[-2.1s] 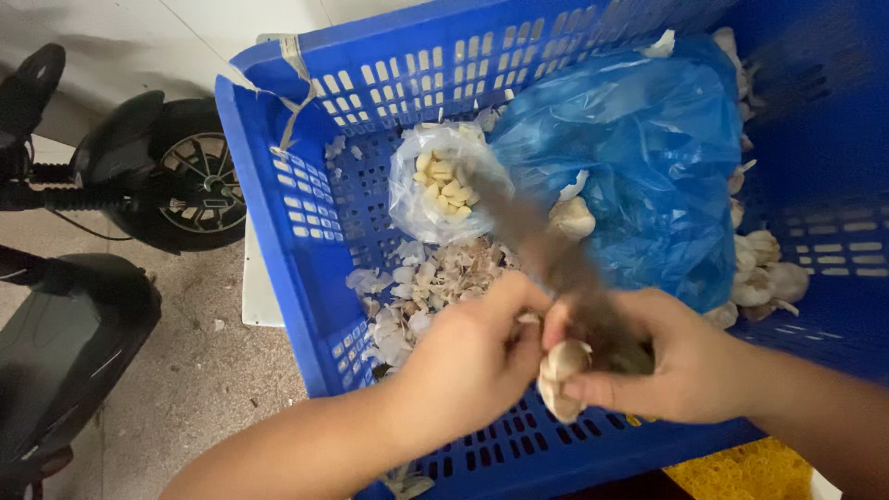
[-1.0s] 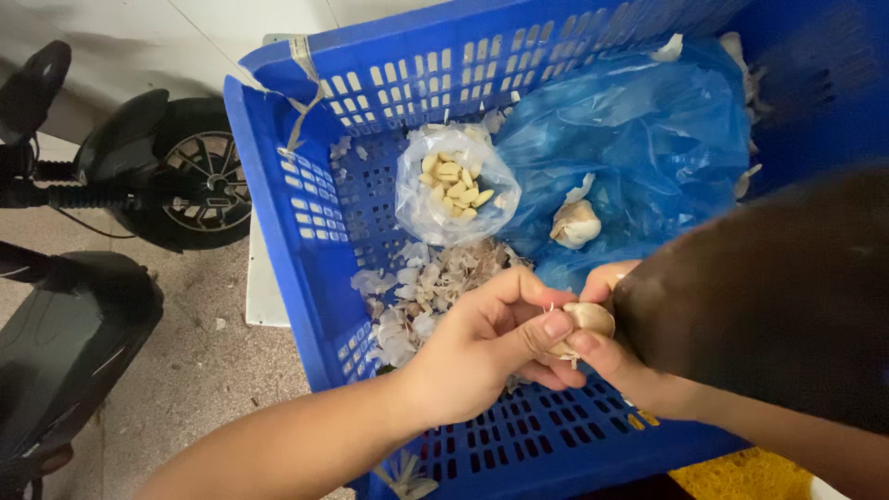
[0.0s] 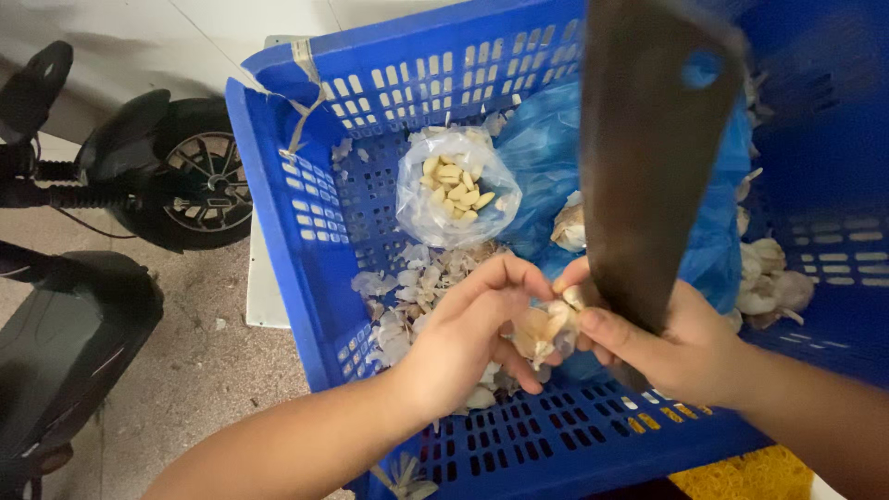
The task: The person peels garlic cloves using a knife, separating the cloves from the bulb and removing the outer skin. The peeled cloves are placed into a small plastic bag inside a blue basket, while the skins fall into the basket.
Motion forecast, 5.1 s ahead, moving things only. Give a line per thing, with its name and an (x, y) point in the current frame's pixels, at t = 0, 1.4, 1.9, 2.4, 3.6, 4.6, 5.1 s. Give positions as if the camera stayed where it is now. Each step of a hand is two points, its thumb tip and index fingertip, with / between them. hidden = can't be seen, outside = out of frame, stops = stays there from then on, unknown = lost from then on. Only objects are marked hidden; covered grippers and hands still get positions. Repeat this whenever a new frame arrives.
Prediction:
steel cleaver: (647, 187) (479, 347) (493, 315) (589, 215) (561, 228) (656, 226) (604, 229)
plump garlic clove: (547, 331) (536, 297) (548, 305) (560, 315) (556, 311) (458, 250) hidden
small garlic clove: (575, 296) hidden hidden hidden hidden (581, 309) (553, 301)
left hand: (519, 296)/(543, 294) (544, 348)/(518, 311) (557, 349)/(559, 326) (540, 339)/(567, 277) (537, 335)/(562, 271) (464, 272)/(468, 233) (524, 331)/(533, 277)
right hand: (587, 319)/(564, 292) (585, 404)/(563, 276) (610, 388)/(573, 303) (707, 285)/(612, 342) (682, 324)/(601, 317) (738, 331)/(624, 322) (694, 263)/(615, 338)

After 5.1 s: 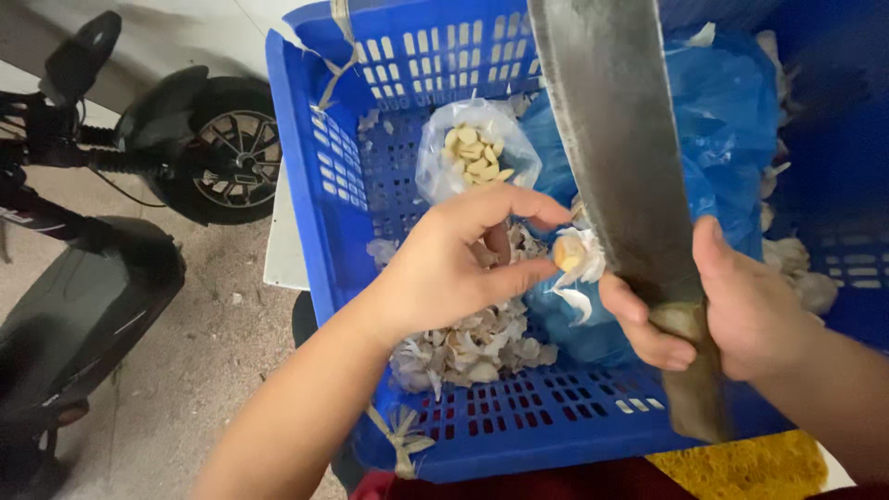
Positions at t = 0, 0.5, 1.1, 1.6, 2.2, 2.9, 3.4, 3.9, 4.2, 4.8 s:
steel cleaver: (628, 181) (580, 161) (569, 192) (547, 188) (557, 184) (562, 168) (485, 236) (535, 178) (565, 267) (585, 162)
small garlic clove: (569, 253) (557, 232) (515, 209) (545, 227) (538, 211) (498, 197) (530, 222) (529, 239) (526, 249) (514, 215)
left hand: (538, 277)/(552, 223) (553, 258)/(557, 212) (517, 223)/(524, 191) (538, 236)/(540, 215) (530, 225)/(536, 192) (487, 203)/(502, 167) (524, 256)/(537, 199) (525, 264)/(538, 211) (530, 271)/(535, 226) (504, 238)/(519, 190)
right hand: (718, 214)/(629, 293) (667, 218)/(588, 234) (639, 236)/(571, 233) (633, 258)/(566, 212) (627, 242)/(562, 227) (607, 227)/(551, 233) (577, 300)/(564, 201) (632, 274)/(559, 230) (616, 308)/(557, 233) (660, 248)/(585, 274)

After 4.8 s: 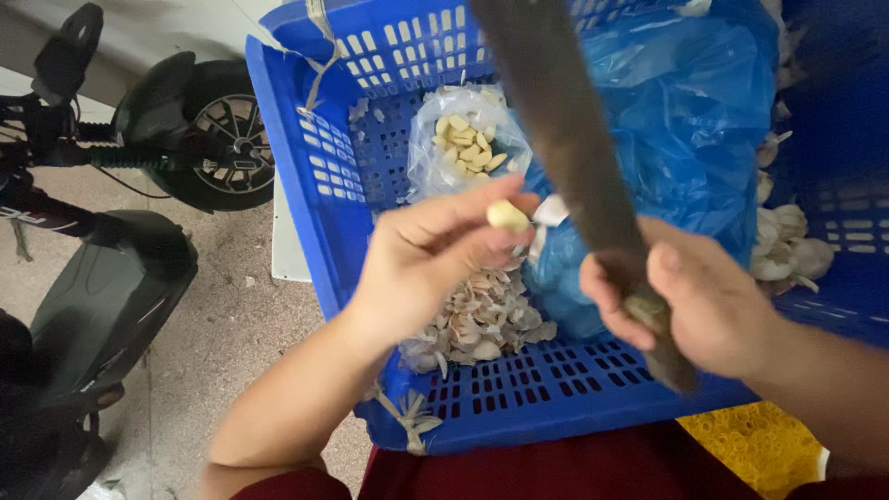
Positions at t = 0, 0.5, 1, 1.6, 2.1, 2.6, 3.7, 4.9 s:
steel cleaver: (576, 160) (480, 253) (462, 296) (478, 234) (475, 225) (519, 215) (478, 238) (459, 285)
small garlic clove: (507, 217) (486, 223) (465, 228) hidden hidden hidden hidden hidden
slender garlic clove: hidden hidden hidden hidden hidden hidden (531, 240) (509, 253)
curved garlic clove: hidden hidden hidden hidden hidden hidden (537, 243) (515, 254)
left hand: (497, 241)/(510, 194) (461, 233)/(454, 230) (481, 334)/(479, 320) (461, 340)/(470, 323) (450, 251)/(459, 222) (448, 265)/(448, 254) (516, 268)/(535, 225) (509, 270)/(498, 257)
right hand: (651, 245)/(581, 269) (633, 313)/(569, 273) (626, 336)/(561, 285) (655, 305)/(579, 252) (666, 303)/(594, 243) (677, 297)/(590, 239) (580, 317)/(539, 217) (544, 349)/(521, 232)

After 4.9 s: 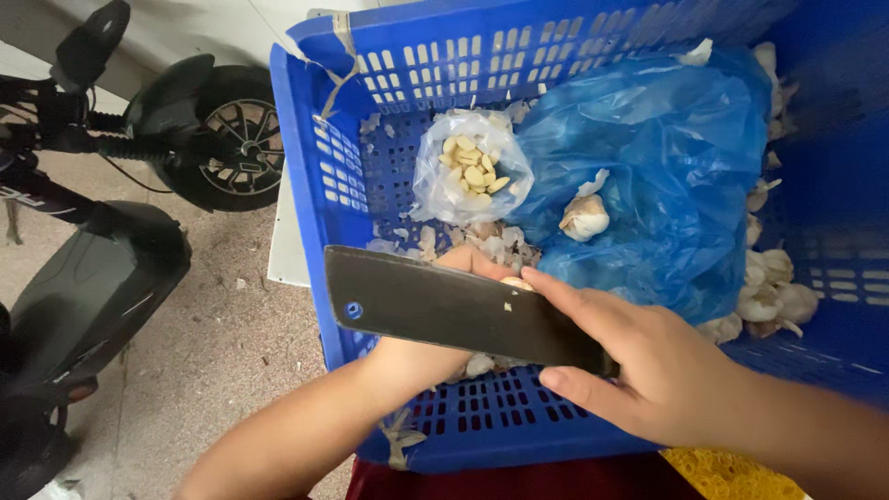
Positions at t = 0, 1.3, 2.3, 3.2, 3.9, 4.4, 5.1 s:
steel cleaver: (465, 311) (551, 238) (495, 266) (597, 277) (550, 301) (488, 271) (497, 244)
slender garlic clove: (515, 283) (528, 305) hidden (506, 272) (514, 269) (514, 270) (520, 279)
curved garlic clove: (521, 285) (539, 311) hidden (514, 270) (520, 272) (519, 271) (530, 282)
left hand: (514, 300)/(505, 286) (522, 324)/(539, 293) (496, 285)/(501, 248) (496, 289)/(514, 253) (509, 295)/(520, 248) (512, 296)/(521, 251) (516, 294)/(513, 266)
right hand: (545, 381)/(529, 264) (640, 274)/(559, 283) (587, 336)/(557, 264) (614, 318)/(585, 229) (584, 339)/(539, 270) (580, 346)/(541, 277) (582, 343)/(538, 250)

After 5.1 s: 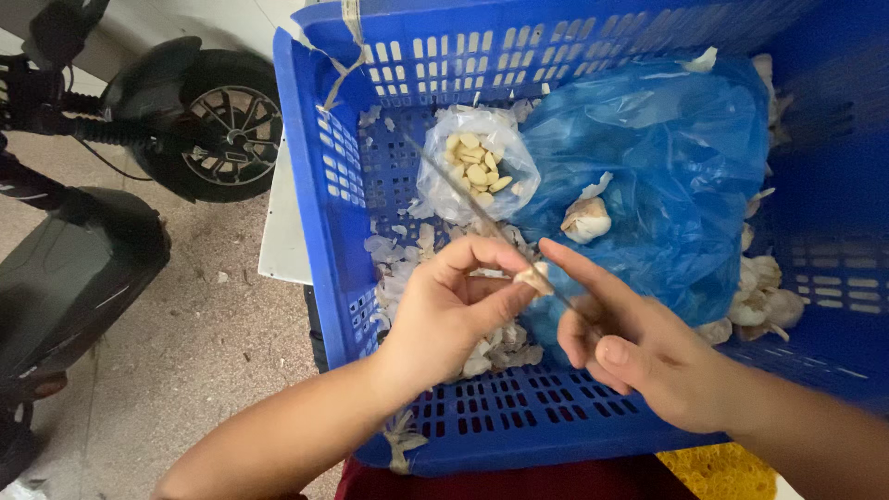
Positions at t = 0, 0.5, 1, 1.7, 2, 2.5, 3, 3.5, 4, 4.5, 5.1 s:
steel cleaver: (507, 243) (569, 225) (623, 200) (518, 259) (603, 190) (487, 253) (559, 227) (562, 233) (506, 253) (482, 314) (479, 296)
slender garlic clove: (529, 279) (542, 301) (536, 279) (531, 290) (503, 249) hidden hidden hidden hidden hidden hidden
curved garlic clove: (539, 282) (561, 308) (592, 298) (584, 300) (582, 301) (577, 302) (566, 290) (554, 278) (541, 265) (526, 282) (505, 268)
left hand: (524, 294)/(522, 266) (527, 308)/(527, 275) (504, 280)/(513, 261) (523, 311)/(525, 281) (488, 262)/(500, 238) (473, 253)/(475, 193) (494, 303)/(512, 262) (539, 307)/(552, 304) (526, 300)/(536, 246) (537, 310)/(538, 300) (524, 319)/(521, 293)
right hand: (595, 345)/(547, 250) (648, 302)/(589, 347) (686, 297)/(582, 280) (602, 345)/(568, 290) (664, 296)/(598, 293) (608, 320)/(555, 274) (635, 331)/(571, 298) (667, 326)/(566, 320) (592, 344)/(560, 254) (589, 380)/(559, 261) (586, 382)/(549, 288)

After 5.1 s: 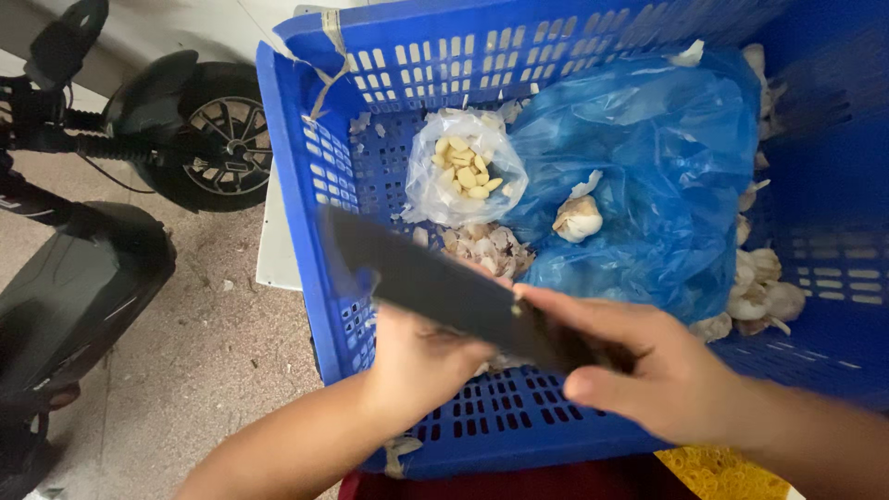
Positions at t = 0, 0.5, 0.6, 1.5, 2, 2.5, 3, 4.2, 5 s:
steel cleaver: (465, 303) (476, 261) (475, 271) (530, 225) (565, 306) (503, 260) (479, 351) (532, 227) (554, 212)
curved garlic clove: (491, 274) (471, 262) (489, 254) (522, 294) (523, 294) (511, 285) (497, 262) (508, 281) (517, 284)
left hand: (511, 325)/(506, 298) (475, 279)/(473, 250) (478, 277)/(474, 246) (514, 316)/(514, 287) (513, 317)/(514, 292) (513, 304)/(515, 267) (486, 268)/(497, 239) (498, 290)/(501, 255) (500, 305)/(514, 270)
right hand: (572, 386)/(535, 292) (594, 348)/(541, 280) (584, 354)/(539, 275) (617, 328)/(544, 280) (603, 349)/(546, 294) (593, 362)/(547, 273) (592, 398)/(560, 275) (627, 335)/(584, 257) (637, 319)/(586, 244)

